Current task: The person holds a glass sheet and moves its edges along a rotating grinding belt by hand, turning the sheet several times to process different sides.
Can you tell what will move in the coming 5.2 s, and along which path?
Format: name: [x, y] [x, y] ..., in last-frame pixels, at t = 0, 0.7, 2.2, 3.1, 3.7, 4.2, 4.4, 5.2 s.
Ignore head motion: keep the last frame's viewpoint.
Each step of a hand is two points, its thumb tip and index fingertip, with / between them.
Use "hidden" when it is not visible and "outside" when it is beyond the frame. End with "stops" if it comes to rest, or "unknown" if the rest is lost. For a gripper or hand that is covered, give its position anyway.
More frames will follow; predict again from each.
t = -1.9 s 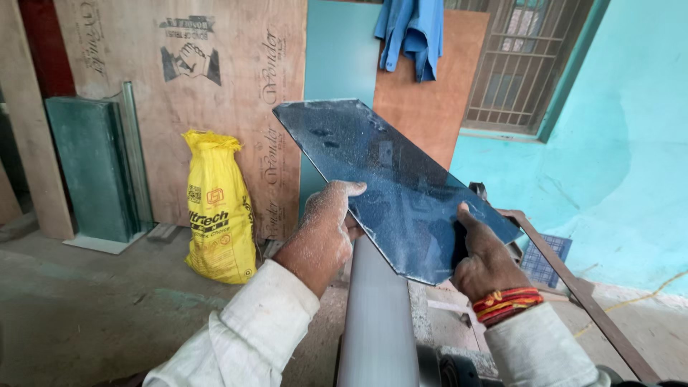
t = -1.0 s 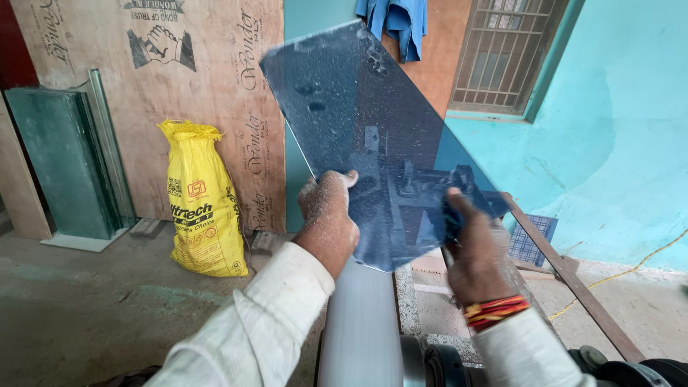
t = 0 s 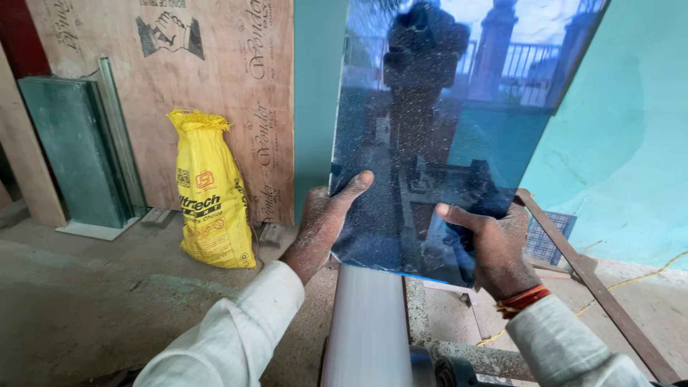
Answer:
blue tinted glass sheet: [439, 129] [429, 138] [420, 140] [423, 141] [427, 141] [428, 144] [426, 145] [421, 145]
left hand: [369, 176]/[362, 174] [362, 182]/[360, 185] [360, 183]/[351, 191] [364, 184]/[352, 191] [368, 183]/[361, 201] [369, 183]/[361, 204] [369, 180]/[360, 194] [365, 183]/[357, 208]
right hand: [444, 211]/[455, 198] [431, 215]/[444, 206] [428, 215]/[436, 211] [428, 214]/[436, 211] [432, 215]/[441, 217] stops

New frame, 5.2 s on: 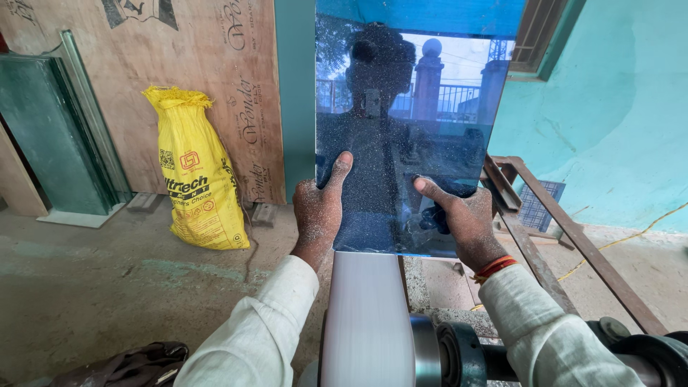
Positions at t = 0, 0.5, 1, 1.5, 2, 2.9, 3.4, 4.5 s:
left hand: [351, 158]/[344, 185] [344, 157]/[335, 161] [347, 158]/[342, 176] [349, 154]/[333, 167] [350, 154]/[337, 171] [342, 155]/[328, 176] [347, 153]/[338, 168] [334, 154]/[320, 162]
right hand: [417, 187]/[428, 189] [412, 188]/[423, 189] [414, 188]/[426, 190] [415, 187]/[430, 188] [417, 187]/[428, 191] [410, 185]/[422, 189] [423, 182]/[429, 186] [466, 158]/[437, 193]

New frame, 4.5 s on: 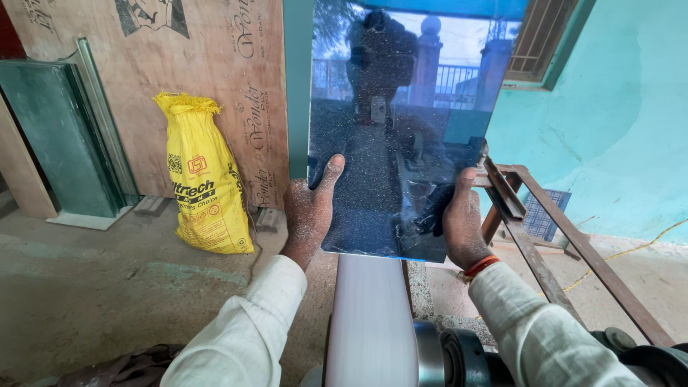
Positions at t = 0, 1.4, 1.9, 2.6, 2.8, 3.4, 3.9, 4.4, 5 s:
blue tinted glass sheet: [402, 116] [342, 120] [344, 120] [352, 121] [350, 121] [345, 121] [346, 121] [342, 122] [340, 124]
left hand: [341, 160]/[326, 168] [290, 159]/[276, 151] [295, 157]/[264, 147] [299, 156]/[260, 142] [296, 155]/[265, 144] [292, 155]/[254, 150] [294, 156]/[256, 153] stops
right hand: [471, 165]/[442, 200] [414, 162]/[402, 175] [419, 164]/[417, 181] [423, 168]/[406, 172] [423, 168]/[421, 182] [419, 167]/[416, 183] [419, 167]/[419, 182] [416, 167]/[415, 182] [415, 165]/[409, 176]

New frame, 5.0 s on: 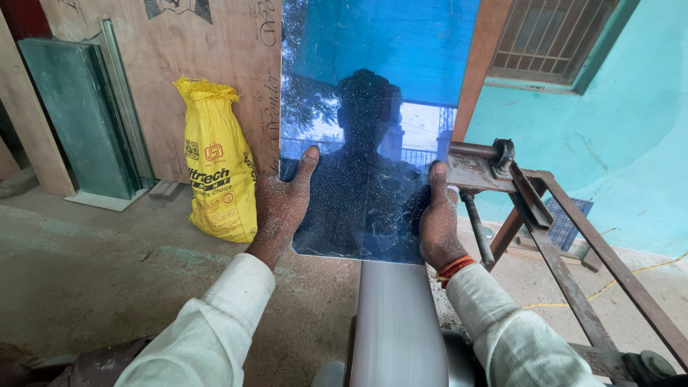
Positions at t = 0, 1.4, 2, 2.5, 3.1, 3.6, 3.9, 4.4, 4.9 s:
blue tinted glass sheet: [368, 120] [367, 119] [366, 119] [366, 121] [368, 122] [367, 123] [373, 123] [390, 126] [416, 125]
left hand: [319, 152]/[284, 145] [318, 151]/[269, 152] [316, 156]/[274, 149] [318, 156]/[272, 150] [319, 157]/[289, 160] [318, 157]/[286, 150] [324, 154]/[299, 159] [340, 156]/[326, 194] [360, 159]/[347, 185]
right hand: [443, 167]/[434, 178] [444, 165]/[441, 182] [443, 166]/[437, 181] [444, 165]/[433, 175] [444, 166]/[429, 171] [445, 165]/[436, 176] [450, 166]/[442, 179] [467, 170]/[453, 177] [487, 175]/[469, 188]

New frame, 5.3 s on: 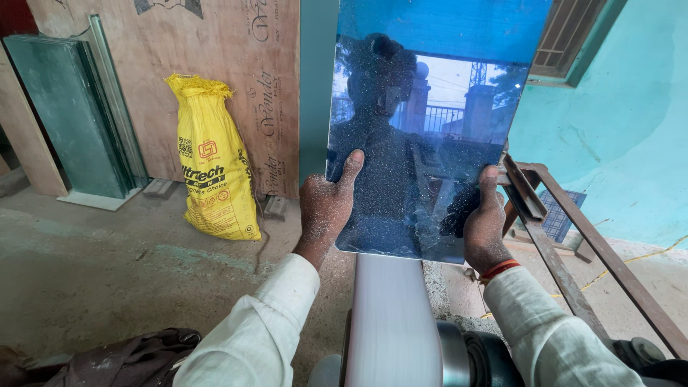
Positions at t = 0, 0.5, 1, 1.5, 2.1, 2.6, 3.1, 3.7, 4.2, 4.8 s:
blue tinted glass sheet: [425, 118] [443, 116] [448, 110] [415, 104] [371, 103] [364, 102] [401, 102] [460, 111] [430, 116] [361, 114]
left hand: [363, 158]/[349, 195] [378, 160]/[363, 195] [379, 161]/[363, 193] [347, 161]/[339, 181] [312, 161]/[301, 179] [303, 161]/[277, 145] [334, 163]/[319, 197] [380, 161]/[366, 185] [368, 160]/[350, 199] [305, 154]/[296, 159]
right hand: [493, 171]/[481, 186] [509, 174]/[486, 179] [515, 178]/[491, 170] [488, 174]/[460, 171] [449, 167]/[428, 164] [445, 167]/[420, 165] [476, 174]/[448, 168] [523, 186]/[498, 170] [500, 171]/[479, 177] [438, 158]/[420, 162]

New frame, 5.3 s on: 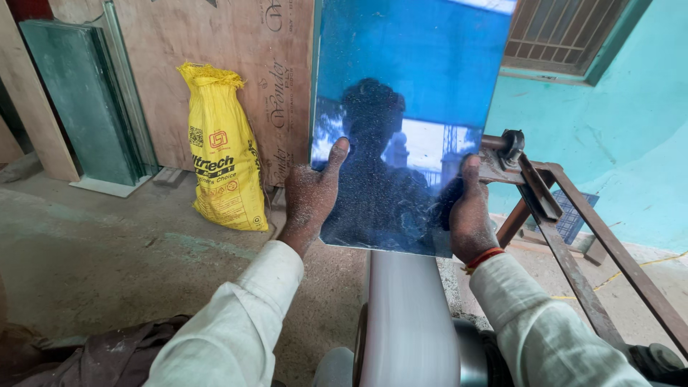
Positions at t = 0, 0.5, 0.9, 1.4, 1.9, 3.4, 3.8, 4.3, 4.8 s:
blue tinted glass sheet: [400, 114] [466, 115] [466, 110] [396, 107] [389, 105] [421, 100] [381, 90] [390, 97] [434, 110]
left hand: [348, 146]/[330, 190] [400, 153]/[380, 193] [396, 153]/[378, 186] [335, 151]/[318, 191] [330, 146]/[311, 172] [349, 156]/[339, 181] [315, 147]/[295, 136] [328, 149]/[309, 182] [373, 149]/[354, 188]
right hand: [477, 161]/[445, 174] [539, 172]/[508, 167] [536, 178]/[516, 169] [469, 160]/[457, 172] [460, 162]/[452, 172] [495, 170]/[461, 164] [461, 159]/[437, 158] [464, 160]/[444, 155] [506, 163]/[490, 176]

